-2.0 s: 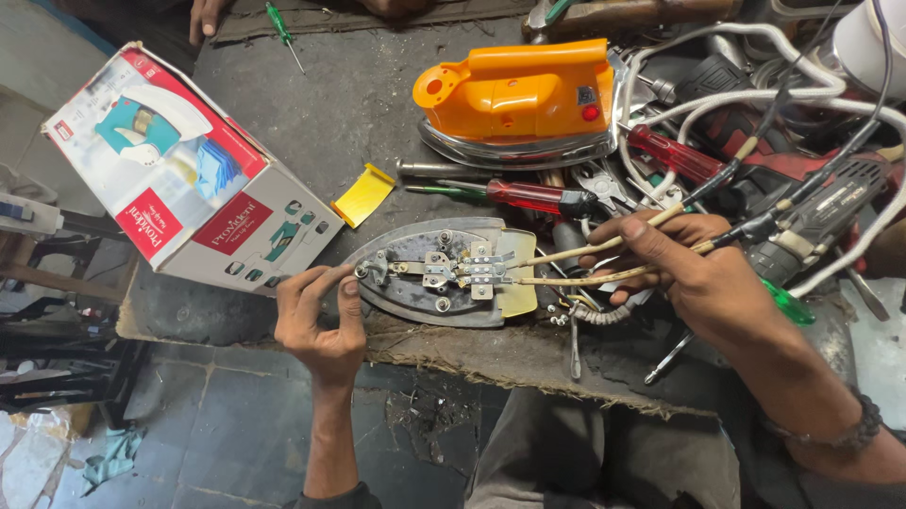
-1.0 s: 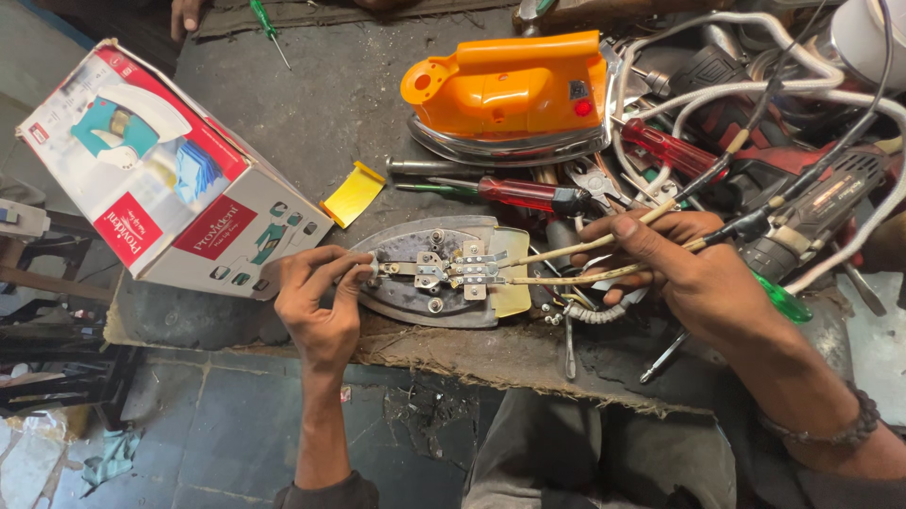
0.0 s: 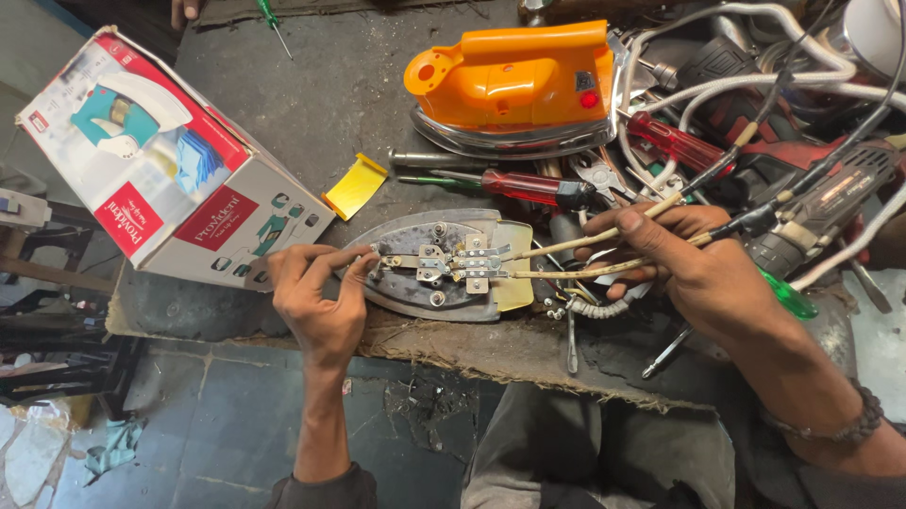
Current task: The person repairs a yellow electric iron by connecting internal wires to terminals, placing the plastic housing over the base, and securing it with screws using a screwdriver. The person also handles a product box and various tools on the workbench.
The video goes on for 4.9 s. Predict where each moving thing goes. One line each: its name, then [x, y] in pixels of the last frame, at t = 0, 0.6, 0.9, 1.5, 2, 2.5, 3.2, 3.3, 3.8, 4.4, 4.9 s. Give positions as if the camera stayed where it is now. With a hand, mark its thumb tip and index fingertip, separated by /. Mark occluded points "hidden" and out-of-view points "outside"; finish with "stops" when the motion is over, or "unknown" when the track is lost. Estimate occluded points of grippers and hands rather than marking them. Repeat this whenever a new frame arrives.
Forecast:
left hand: [372, 258]/[361, 248] [376, 258]/[369, 239] [380, 252]/[361, 248] [368, 257]/[364, 245] [378, 249]/[352, 268] [369, 262]/[365, 249] [371, 260]/[357, 247] [371, 260]/[363, 247] [376, 252]/[353, 267] [372, 257]/[362, 251] [381, 249]/[354, 261]

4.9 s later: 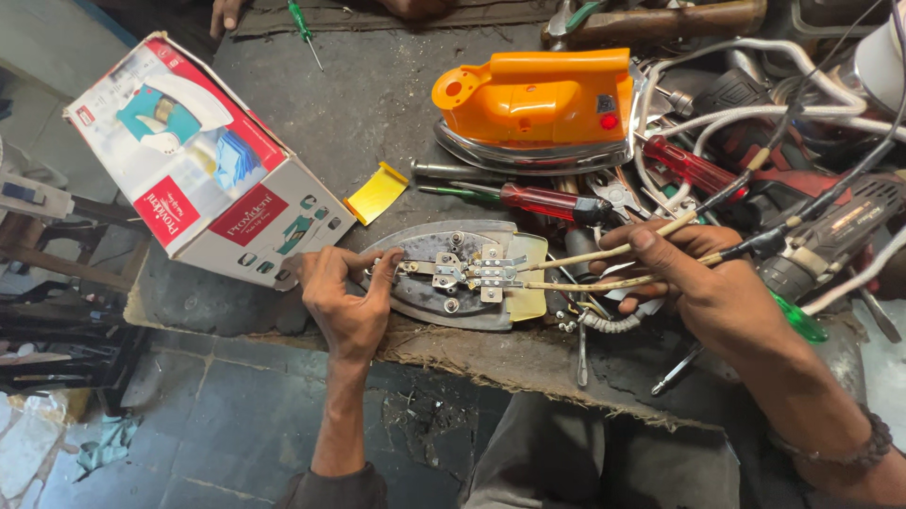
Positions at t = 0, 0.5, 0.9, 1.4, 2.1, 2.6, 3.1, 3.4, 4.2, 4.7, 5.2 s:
pair of test probes with leads: [654, 257] [656, 257] [655, 257] [654, 255] [658, 257] [660, 257] [660, 260] [657, 257] [657, 254] [717, 230] [738, 253]
left hand: [401, 254]/[374, 264] [390, 259]/[376, 250] [386, 259]/[378, 256] [395, 256]/[371, 269] [397, 254]/[372, 276] [350, 280]/[343, 257] [362, 269]/[353, 260] [368, 263]/[357, 259] [390, 262]/[371, 259] [356, 179]/[347, 184] [453, 78]/[453, 101]
right hand: [636, 234]/[605, 245] [636, 234]/[606, 247] [637, 233]/[607, 247] [636, 233]/[606, 246] [637, 236]/[608, 248] [640, 237]/[611, 249] [641, 236]/[612, 248] [639, 235]/[607, 246] [638, 234]/[605, 244] [725, 193]/[678, 213] [789, 192]/[741, 237]

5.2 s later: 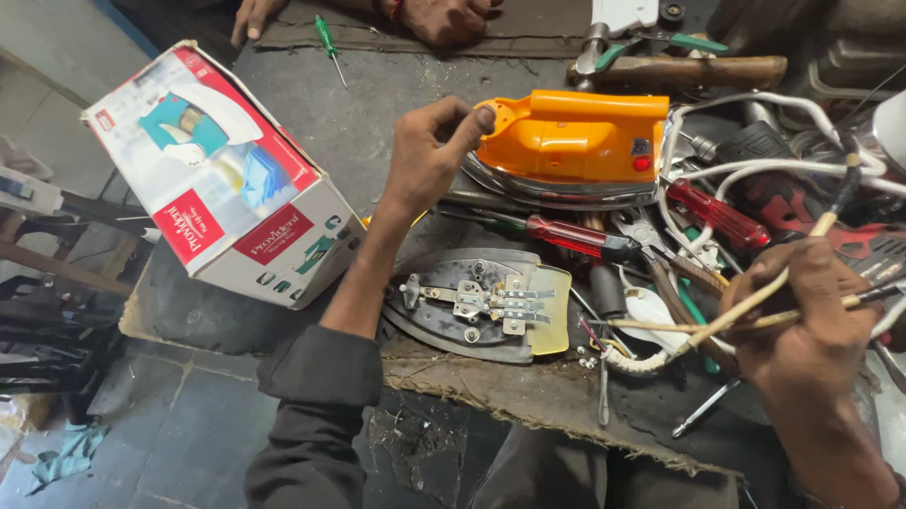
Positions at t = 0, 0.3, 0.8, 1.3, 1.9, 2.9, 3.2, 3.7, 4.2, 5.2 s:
pair of test probes with leads: [764, 305] [768, 313] outside hidden hidden hidden hidden hidden hidden hidden
left hand: [489, 111]/[484, 132] [454, 93]/[463, 126] [456, 100]/[464, 130] [453, 105]/[456, 133] [450, 109]/[455, 139] [452, 107]/[457, 137] [454, 106]/[458, 132] [458, 112]/[463, 138] [464, 115]/[467, 142] [465, 120]/[467, 143]
right hand: [819, 251]/[767, 289] [790, 248]/[751, 277] outside outside outside outside outside [565, 425]/[568, 384] [565, 341]/[563, 298] [554, 347]/[569, 294]

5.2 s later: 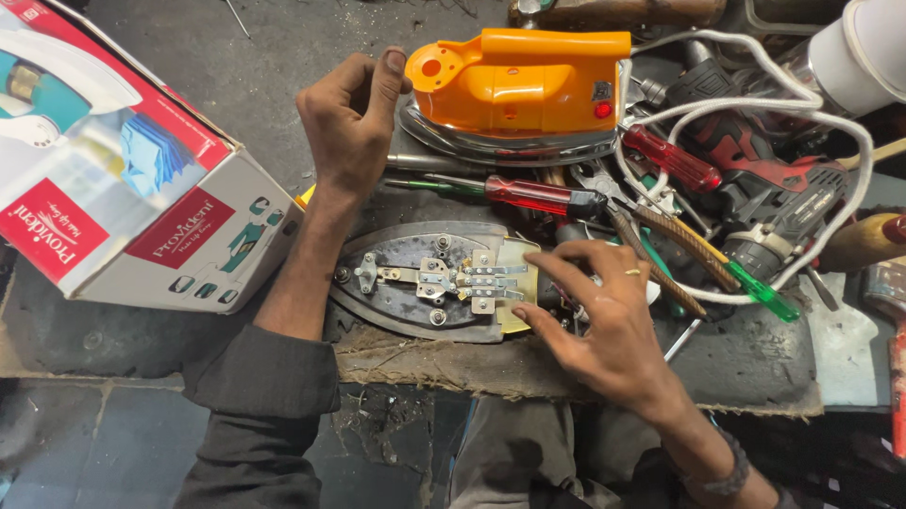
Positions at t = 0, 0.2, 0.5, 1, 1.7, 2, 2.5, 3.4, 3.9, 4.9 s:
right hand: [521, 314]/[532, 256] [519, 313]/[527, 262] [518, 313]/[524, 260] [522, 308]/[514, 275] [522, 310]/[514, 273] [522, 322]/[513, 274] [521, 333]/[519, 282] [517, 341]/[530, 273] [513, 343]/[530, 272] [511, 331]/[533, 269]

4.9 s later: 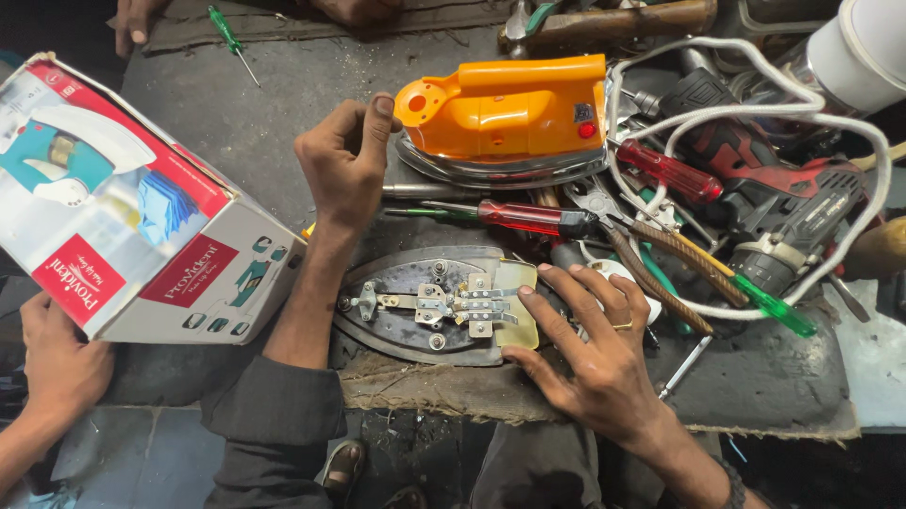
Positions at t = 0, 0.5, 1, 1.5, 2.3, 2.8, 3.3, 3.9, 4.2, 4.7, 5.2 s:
right hand: [509, 357]/[526, 295] [513, 362]/[526, 320] [513, 363]/[531, 306] [513, 362]/[519, 307] [508, 366]/[525, 307] [508, 376]/[524, 323] [512, 373]/[524, 321] [512, 378]/[524, 323] [516, 371]/[534, 312] [519, 351]/[539, 291] [516, 336]/[525, 285]

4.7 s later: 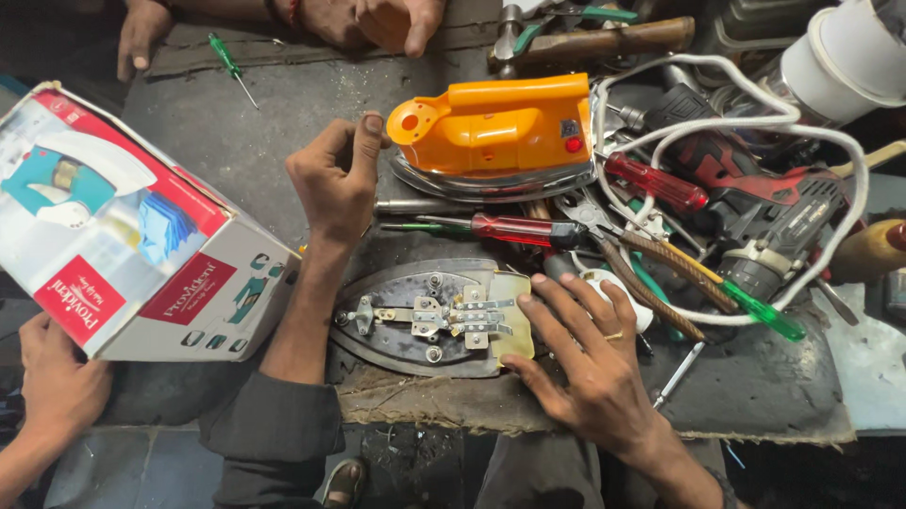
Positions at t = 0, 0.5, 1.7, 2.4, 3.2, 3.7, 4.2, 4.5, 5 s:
orange iron housing with chrome rim: [494, 139] [494, 139] [494, 139] [494, 139] [489, 139] [467, 132] [628, 98] [599, 117] [453, 217]
left hand: [373, 114]/[380, 140] [375, 118]/[383, 143] [377, 121]/[384, 145] [374, 113]/[384, 142] [427, 158]/[397, 104] [405, 144]/[375, 95] [309, 123]/[337, 84] [332, 117]/[364, 102] [293, 106]/[371, 106]
right hand: [510, 360]/[528, 301] [508, 346]/[515, 295] [512, 349]/[505, 316] [590, 348]/[636, 295] [610, 183]/[637, 109] [516, 112]/[523, 91] [692, 49]/[646, 77] [694, 69]/[673, 83] [577, 197]/[577, 161]

